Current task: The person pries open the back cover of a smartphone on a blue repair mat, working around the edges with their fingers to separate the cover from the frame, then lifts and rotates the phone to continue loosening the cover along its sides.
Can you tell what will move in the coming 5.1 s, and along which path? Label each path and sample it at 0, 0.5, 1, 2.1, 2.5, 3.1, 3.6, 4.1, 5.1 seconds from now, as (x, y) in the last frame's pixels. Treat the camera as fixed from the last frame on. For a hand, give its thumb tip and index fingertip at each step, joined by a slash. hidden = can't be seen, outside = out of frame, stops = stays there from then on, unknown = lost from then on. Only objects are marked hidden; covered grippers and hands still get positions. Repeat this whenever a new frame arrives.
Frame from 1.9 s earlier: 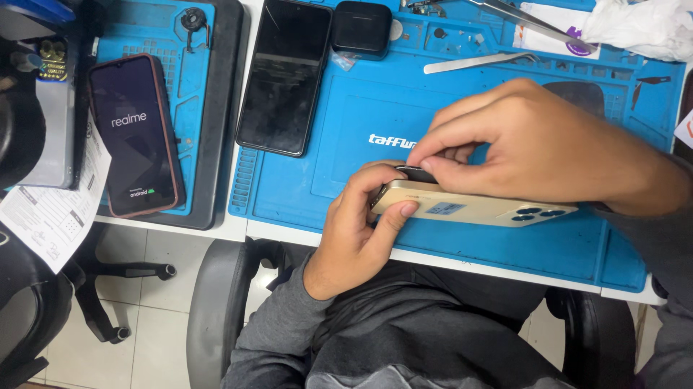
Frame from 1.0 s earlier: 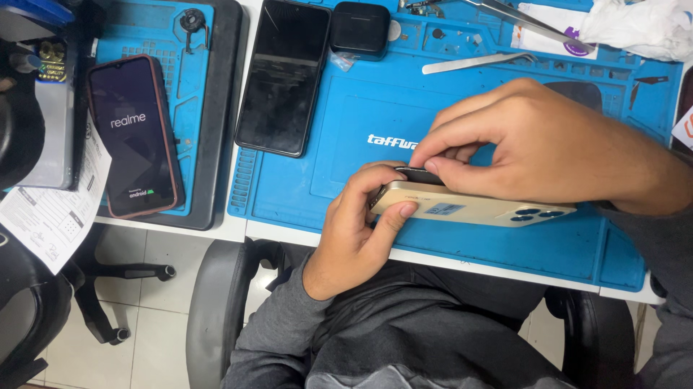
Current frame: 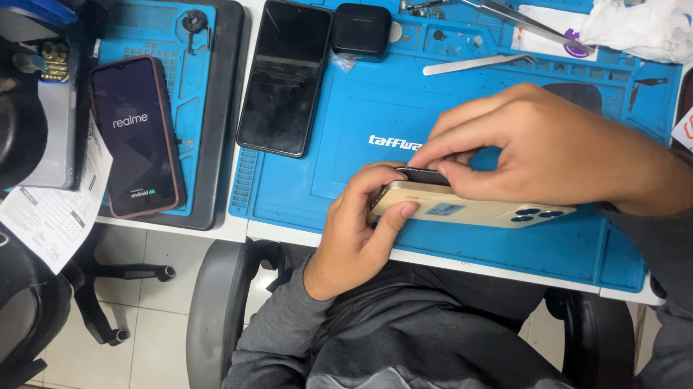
left hand: (411, 207)/(401, 176) (411, 206)/(400, 175) (411, 206)/(401, 176) (412, 206)/(402, 175) (412, 204)/(402, 173) (425, 198)/(414, 169) (415, 204)/(406, 174) stops
right hand: (440, 174)/(416, 165) (448, 166)/(420, 158) (453, 152)/(440, 139) (444, 172)/(423, 164) (443, 173)/(421, 164) (454, 161)/(437, 150) (460, 167)/(434, 159) (447, 173)/(431, 160) (447, 174)/(426, 167)

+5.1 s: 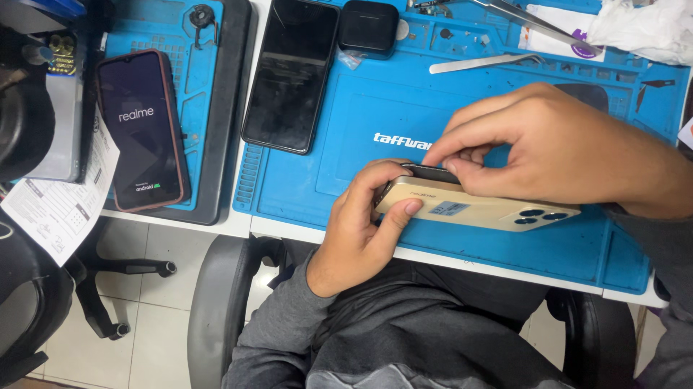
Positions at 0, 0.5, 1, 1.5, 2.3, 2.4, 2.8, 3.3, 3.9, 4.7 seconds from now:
right hand: (450, 173)/(430, 165) (452, 173)/(431, 165) (450, 173)/(431, 163) (451, 174)/(430, 167) (451, 175)/(431, 165) (457, 176)/(433, 167) (450, 179)/(430, 164) (469, 160)/(451, 139) (449, 180)/(441, 166) (455, 175)/(435, 167)

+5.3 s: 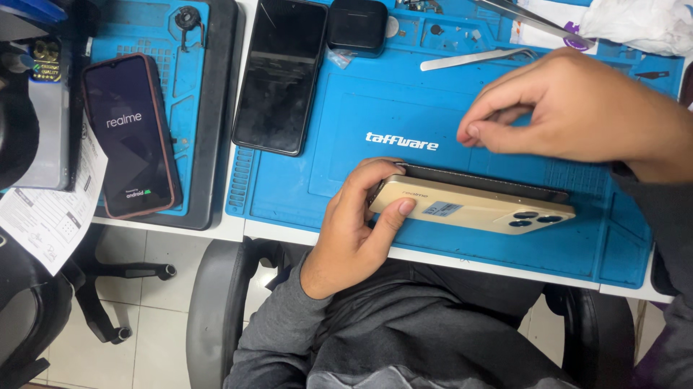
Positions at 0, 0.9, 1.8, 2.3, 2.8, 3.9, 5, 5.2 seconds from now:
right hand: (472, 146)/(470, 133) (450, 176)/(432, 162) (438, 172)/(421, 163) (441, 177)/(427, 165) (449, 179)/(429, 170) (439, 180)/(425, 163) (448, 181)/(435, 166) (454, 179)/(435, 167)

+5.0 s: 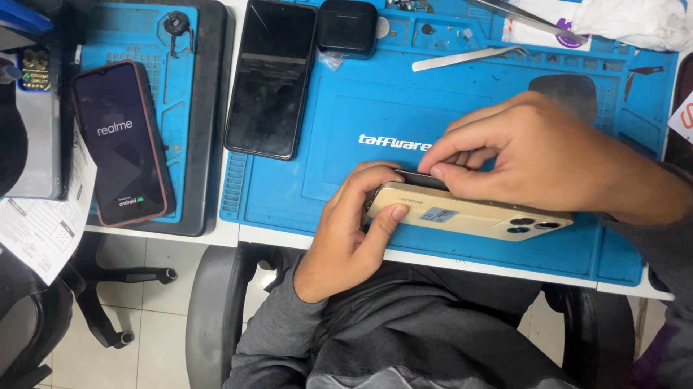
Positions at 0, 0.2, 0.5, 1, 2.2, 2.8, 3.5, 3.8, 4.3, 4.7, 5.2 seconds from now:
gold smartphone: (465, 211) (466, 210) (465, 211) (465, 209) (465, 209) (466, 208) (458, 200) (464, 205) (467, 212) (467, 212) (471, 225)
left hand: (403, 207)/(398, 178) (403, 208)/(399, 176) (403, 209)/(399, 178) (403, 208)/(399, 177) (404, 207)/(400, 176) (404, 204)/(400, 173) (396, 194)/(392, 166) (401, 198)/(397, 167) (405, 207)/(400, 176) (407, 210)/(401, 178) (403, 223)/(401, 198)
right hand: (443, 181)/(430, 166) (449, 179)/(429, 167) (446, 181)/(427, 167) (462, 172)/(438, 164) (452, 180)/(431, 171) (454, 179)/(432, 168) (438, 169)/(424, 162) (452, 176)/(430, 166) (461, 180)/(448, 168) (469, 180)/(457, 173) (478, 175)/(486, 175)

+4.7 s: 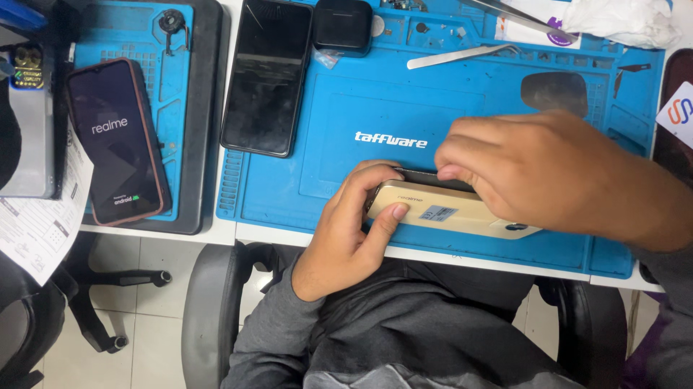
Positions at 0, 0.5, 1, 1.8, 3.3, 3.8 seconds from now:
left hand: (402, 208)/(396, 176) (397, 221)/(396, 196) (398, 213)/(399, 186) stops
right hand: (462, 177)/(451, 170) (472, 173)/(479, 173) (438, 185)/(428, 176) (450, 186)/(426, 177) (448, 187)/(421, 180) (454, 184)/(428, 178)

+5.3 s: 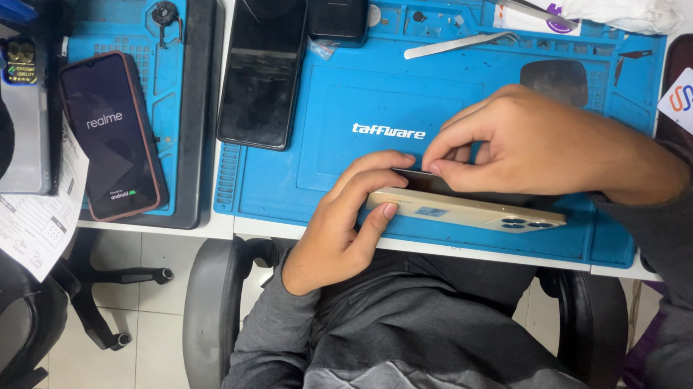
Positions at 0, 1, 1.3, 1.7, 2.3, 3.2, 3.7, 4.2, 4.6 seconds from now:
gold smartphone: (461, 209) (461, 207) (462, 203) (457, 194) (447, 183) (451, 218) (453, 193) (450, 191) (442, 190)
left hand: (394, 205)/(403, 181) (394, 202)/(407, 180) (394, 200)/(407, 177) (391, 189)/(403, 166) (384, 179)/(394, 158) (385, 216)/(396, 199) (388, 191)/(397, 168) (385, 188)/(394, 166) (380, 187)/(390, 165)
right hand: (440, 173)/(424, 167) (467, 139)/(458, 140) (457, 148)/(446, 145) (439, 153)/(437, 147) (430, 141)/(436, 141) (440, 168)/(448, 172) (450, 127)/(456, 134) (430, 169)/(428, 155) (430, 157)/(440, 146)

